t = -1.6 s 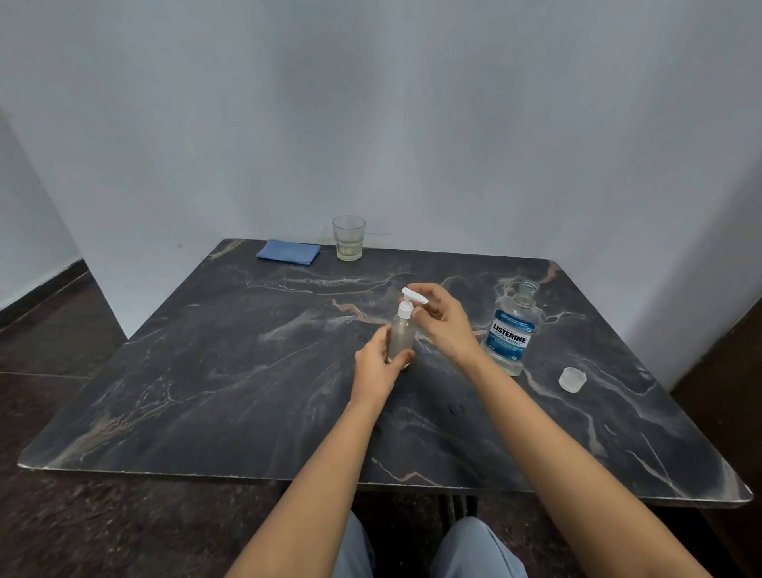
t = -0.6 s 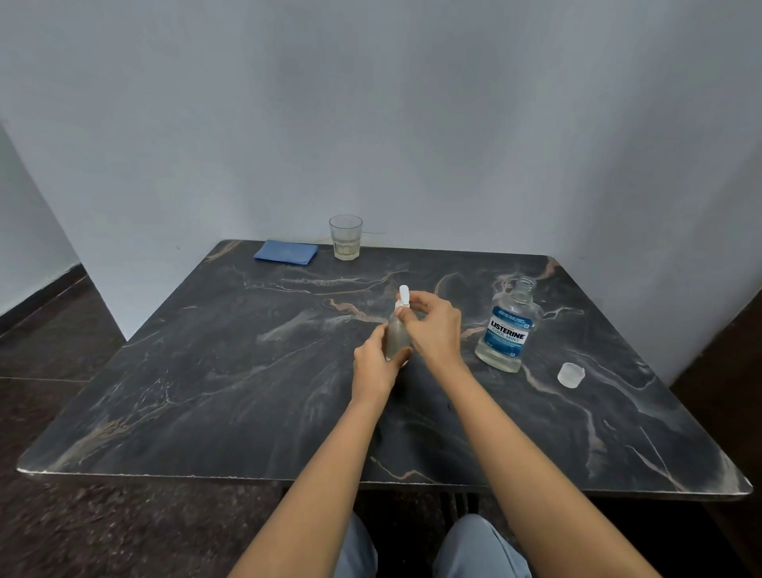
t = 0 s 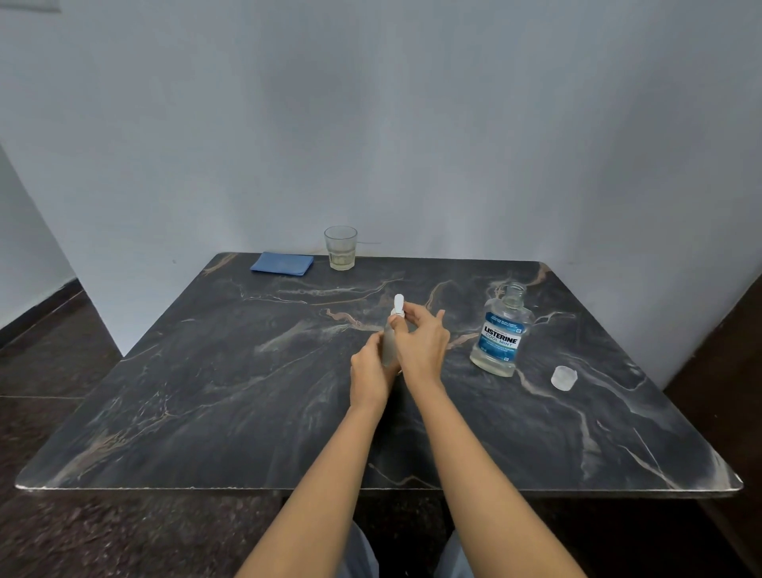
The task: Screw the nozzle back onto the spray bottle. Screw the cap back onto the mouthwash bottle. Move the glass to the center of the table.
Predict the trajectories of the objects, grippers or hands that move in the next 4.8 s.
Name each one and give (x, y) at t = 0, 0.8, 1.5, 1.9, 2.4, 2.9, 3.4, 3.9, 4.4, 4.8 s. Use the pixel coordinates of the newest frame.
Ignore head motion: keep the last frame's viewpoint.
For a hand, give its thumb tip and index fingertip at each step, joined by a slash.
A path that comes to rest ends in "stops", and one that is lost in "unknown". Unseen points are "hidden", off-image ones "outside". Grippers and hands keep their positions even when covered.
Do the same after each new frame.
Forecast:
translucent white mouthwash cap: (563, 378) (563, 378) (577, 319) (536, 282) (518, 290) (523, 296) (517, 292) (517, 294) stops
left hand: (398, 352)/(394, 343) (437, 374)/(408, 360) (508, 337)/(482, 293) (512, 338)/(498, 316) (512, 339)/(496, 316) (511, 340)/(496, 321) (511, 338)/(494, 320) (511, 343)/(489, 313) (376, 252)/(369, 233) (351, 294)/(325, 277)
right hand: (397, 315)/(400, 304) (555, 361)/(560, 343) (556, 318)/(565, 306) (530, 300)/(519, 277) (496, 298)/(534, 302) (517, 307)/(517, 297) (504, 285)/(538, 305) (499, 286)/(534, 300) (439, 283)/(441, 270) (400, 312)/(397, 298)

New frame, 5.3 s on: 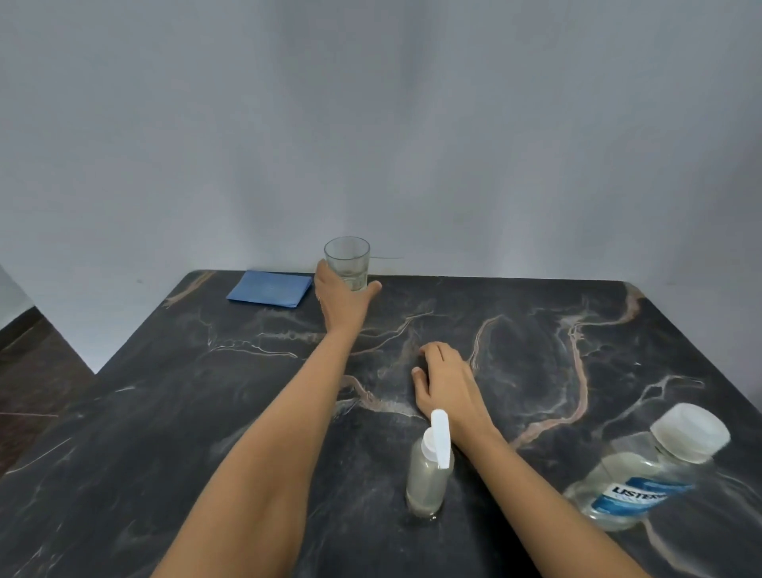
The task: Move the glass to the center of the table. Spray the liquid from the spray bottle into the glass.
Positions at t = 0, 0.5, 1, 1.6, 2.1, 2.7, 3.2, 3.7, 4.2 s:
small clear spray bottle: (427, 479) (427, 479) (427, 479) (427, 482) (434, 465) (383, 478) (381, 490) stops
white pump nozzle: (438, 437) (438, 437) (438, 437) (439, 444) (420, 417) (312, 459) (308, 464) (307, 460) (304, 467)
clear drinking glass: (348, 263) (345, 267) (296, 362) (273, 499) (273, 502) stops
left hand: (379, 283)/(324, 264) (369, 269)/(325, 253) (325, 377)/(278, 332) (312, 511)/(260, 439) (315, 523)/(261, 443) (312, 522)/(263, 449) (312, 521)/(263, 445) (311, 521)/(260, 452) (311, 522)/(260, 452)
right hand: (419, 367)/(421, 359) (419, 366)/(420, 359) (436, 369)/(431, 361) (429, 506)/(405, 430) (396, 451)/(419, 420) (340, 475)/(304, 421) (338, 477)/(304, 432) (339, 470)/(308, 430) (337, 476)/(305, 441)

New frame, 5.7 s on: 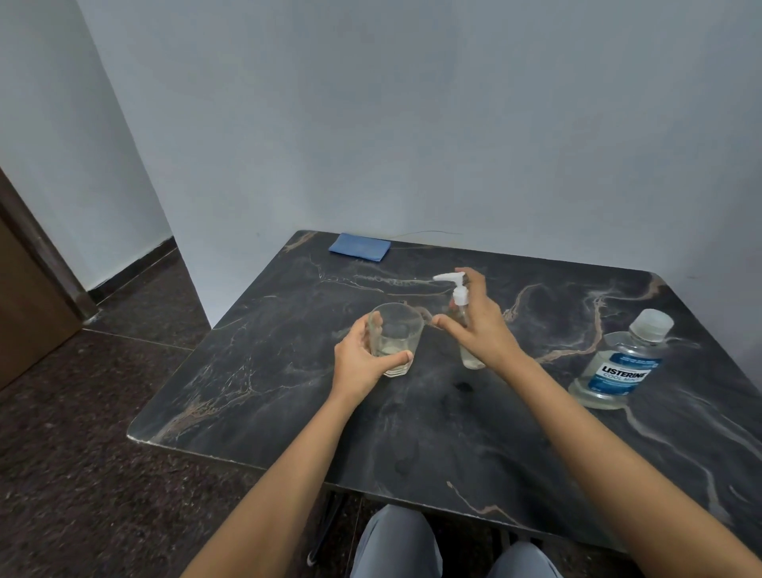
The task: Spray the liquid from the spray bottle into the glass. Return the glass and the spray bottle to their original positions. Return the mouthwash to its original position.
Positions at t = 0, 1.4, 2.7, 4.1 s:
small clear spray bottle: (468, 334) (484, 245) stops
white pump nozzle: (456, 285) (491, 216) stops
translucent white mouthwash cap: (651, 325) (651, 325) (651, 325) (610, 240)
Listerine mouthwash bottle: (618, 369) (618, 369) (618, 369) (589, 278)
clear drinking glass: (395, 338) (429, 235) stops
left hand: (411, 359)/(385, 316) (444, 240)/(414, 222) (468, 298)/(441, 276) (470, 311)/(460, 293)
right hand: (435, 315)/(453, 273) (473, 241)/(494, 228) (487, 300)/(507, 278) (550, 285)/(604, 275)

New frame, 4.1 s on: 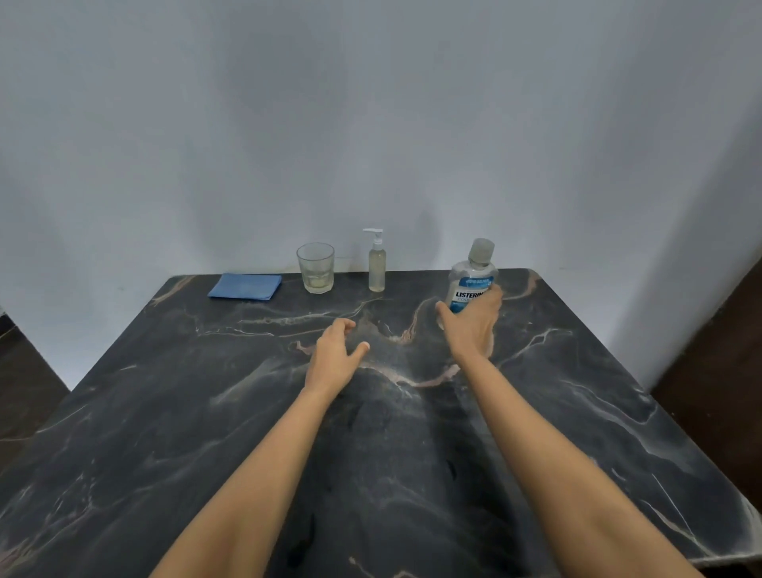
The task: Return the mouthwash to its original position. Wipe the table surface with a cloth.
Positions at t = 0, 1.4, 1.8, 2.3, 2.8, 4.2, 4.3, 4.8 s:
translucent white mouthwash cap: (481, 250) (446, 224) stops
Listerine mouthwash bottle: (470, 290) (441, 259) stops
folded blue cloth: (245, 286) (245, 286) (245, 286) (243, 285) (332, 308) (528, 470) (573, 450) (573, 479)
left hand: (364, 342)/(352, 324) (259, 333)/(250, 331) (259, 336)/(250, 336) (258, 332)/(248, 333) (260, 342)/(259, 348) (460, 477)/(454, 471) (459, 474)/(453, 469) (458, 472)/(449, 461)
right hand: (437, 302)/(482, 285) (362, 288)/(363, 278) (275, 299)/(274, 289) (268, 287)/(268, 285) (362, 280)/(363, 292) (531, 460)/(525, 420) (560, 443)/(557, 409) (568, 461)/(564, 421)

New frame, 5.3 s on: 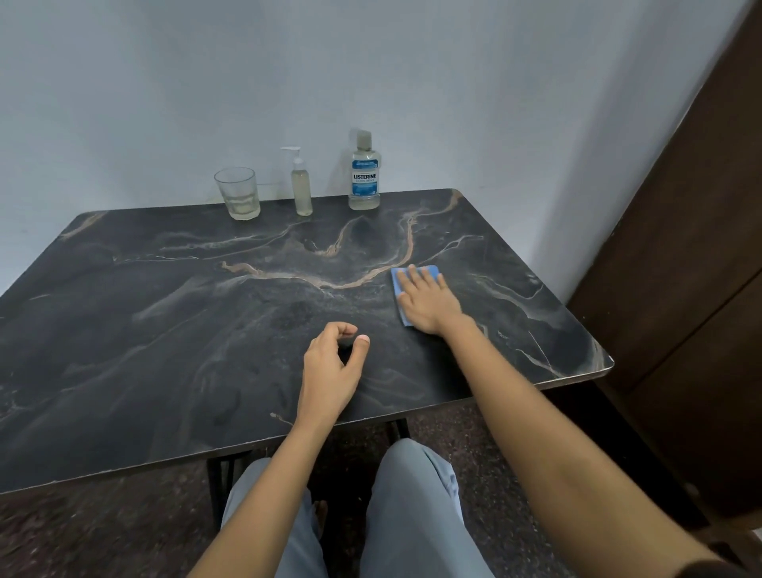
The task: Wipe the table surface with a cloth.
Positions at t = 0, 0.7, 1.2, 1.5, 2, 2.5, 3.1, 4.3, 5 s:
folded blue cloth: (417, 296) (471, 279) (382, 331) (471, 327) (392, 292) (395, 372) (291, 397) (238, 409) (306, 378)
left hand: (363, 336)/(358, 331) (354, 330)/(353, 330) (342, 330)/(343, 332) (336, 328)/(344, 332) (333, 326)/(350, 330) (229, 317)/(238, 325) (135, 345)/(141, 354) (130, 343)/(140, 357) (140, 342)/(145, 351)
right hand: (405, 292)/(407, 270) (453, 274)/(457, 256) (374, 328)/(367, 301) (461, 316)/(459, 292) (380, 289)/(382, 268) (394, 365)/(381, 333) (284, 397)/(277, 358) (233, 406)/(225, 367) (297, 374)/(295, 338)

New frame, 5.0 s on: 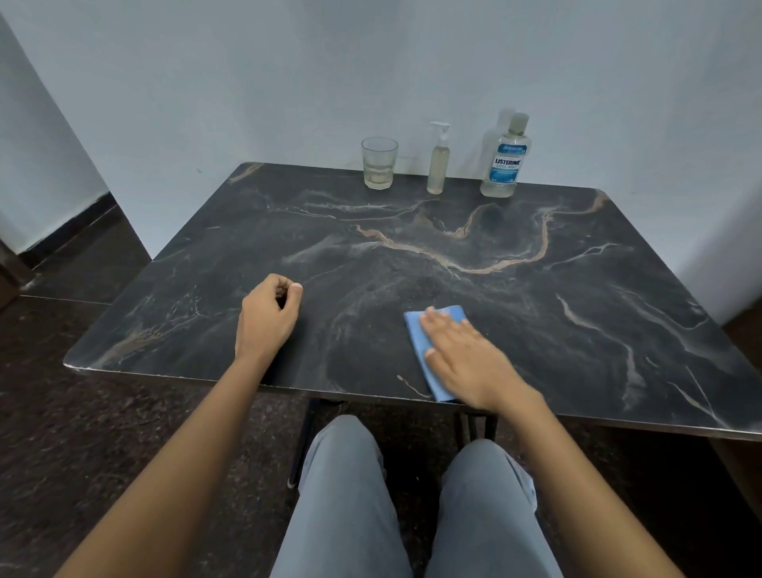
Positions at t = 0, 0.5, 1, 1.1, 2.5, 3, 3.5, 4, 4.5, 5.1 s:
folded blue cloth: (441, 352) (404, 285) (457, 299) (462, 281) (352, 266) (369, 361) (472, 269) (264, 291) (314, 358) (435, 256)
left hand: (294, 283)/(295, 292) (296, 281)/(296, 292) (293, 281)/(296, 291) (293, 281)/(296, 291) (282, 281)/(286, 284) (254, 280)/(257, 285) (204, 292)/(200, 292) (191, 287)/(199, 295) (179, 288)/(189, 296) (139, 294)/(145, 304)
right hand: (428, 346)/(424, 311) (385, 286)/(389, 261) (447, 294)/(445, 268) (447, 273)/(450, 252) (332, 268)/(338, 246) (355, 367)/(349, 325) (452, 265)/(462, 248) (247, 290)/(254, 262) (310, 360)/(303, 320) (415, 254)/(426, 237)

